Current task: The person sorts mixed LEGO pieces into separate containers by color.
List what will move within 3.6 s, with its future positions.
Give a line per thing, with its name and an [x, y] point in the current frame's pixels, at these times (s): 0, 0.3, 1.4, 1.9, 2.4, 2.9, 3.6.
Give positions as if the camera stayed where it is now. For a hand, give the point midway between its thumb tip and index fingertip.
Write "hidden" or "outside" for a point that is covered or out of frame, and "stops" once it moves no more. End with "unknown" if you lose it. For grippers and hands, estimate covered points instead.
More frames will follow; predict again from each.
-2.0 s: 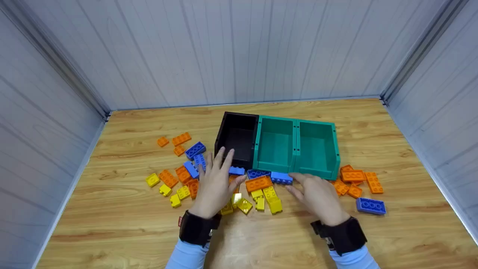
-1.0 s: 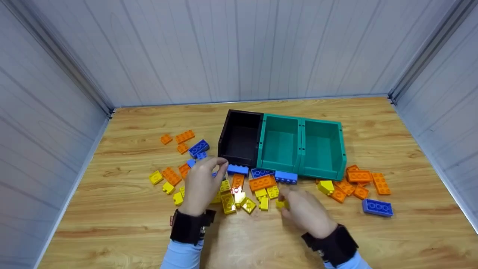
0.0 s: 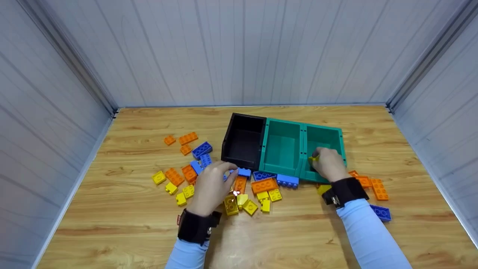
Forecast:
flat blue brick: [227, 176] [227, 176] [223, 178] [222, 179] [233, 165] [253, 134] [251, 143]
left hand: [235, 169] [235, 168] [219, 179] [216, 179] [229, 164] [246, 133] [247, 133]
right hand: [310, 157] [320, 153] [343, 156] stops

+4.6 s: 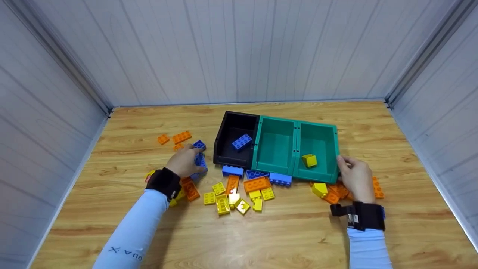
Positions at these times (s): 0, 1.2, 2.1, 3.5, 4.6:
flat blue brick: [201, 161] [200, 168] [242, 145] [243, 152] [243, 152]
narrow blue brick: [195, 176] [195, 176] [195, 176] [189, 165] [208, 157]
left hand: [202, 158] [201, 165] [242, 142] [193, 159] [212, 154]

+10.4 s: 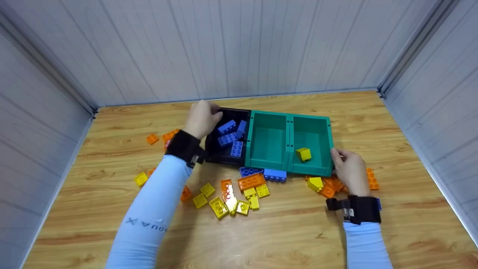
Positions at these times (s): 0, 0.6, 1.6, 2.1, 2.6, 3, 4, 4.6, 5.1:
wide blue brick: hidden [187, 151] [192, 132] [225, 139] [227, 140] [230, 144] [229, 144] [227, 147] [227, 147]
left hand: [219, 109] [184, 136] [190, 133] [216, 139] [222, 141] [223, 146] [227, 145] [210, 130] [206, 143]

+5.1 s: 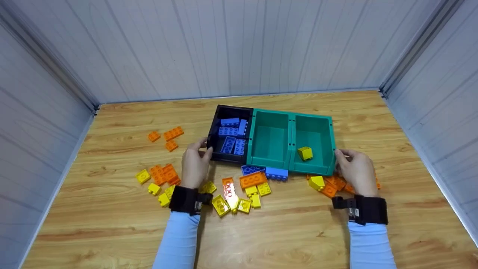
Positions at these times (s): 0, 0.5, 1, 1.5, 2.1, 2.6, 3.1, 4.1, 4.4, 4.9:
small yellow brick: [317, 182] [317, 182] [313, 183] [305, 180] [305, 137] stops
flat orange brick: hidden hidden [350, 171] [350, 171] [350, 171] [350, 171] [350, 171] [353, 178] [365, 168] [323, 134]
right hand: [335, 149] [321, 165] [309, 176] [300, 173] [302, 136] [312, 129] [351, 150] [353, 176] [364, 165] [325, 133]

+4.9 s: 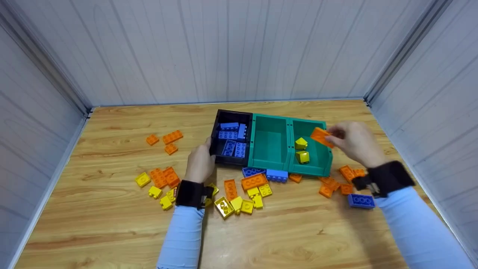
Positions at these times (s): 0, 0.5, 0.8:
flat orange brick: [323, 137] [265, 145] [262, 154]
right hand: [323, 136] [268, 142] [264, 147]

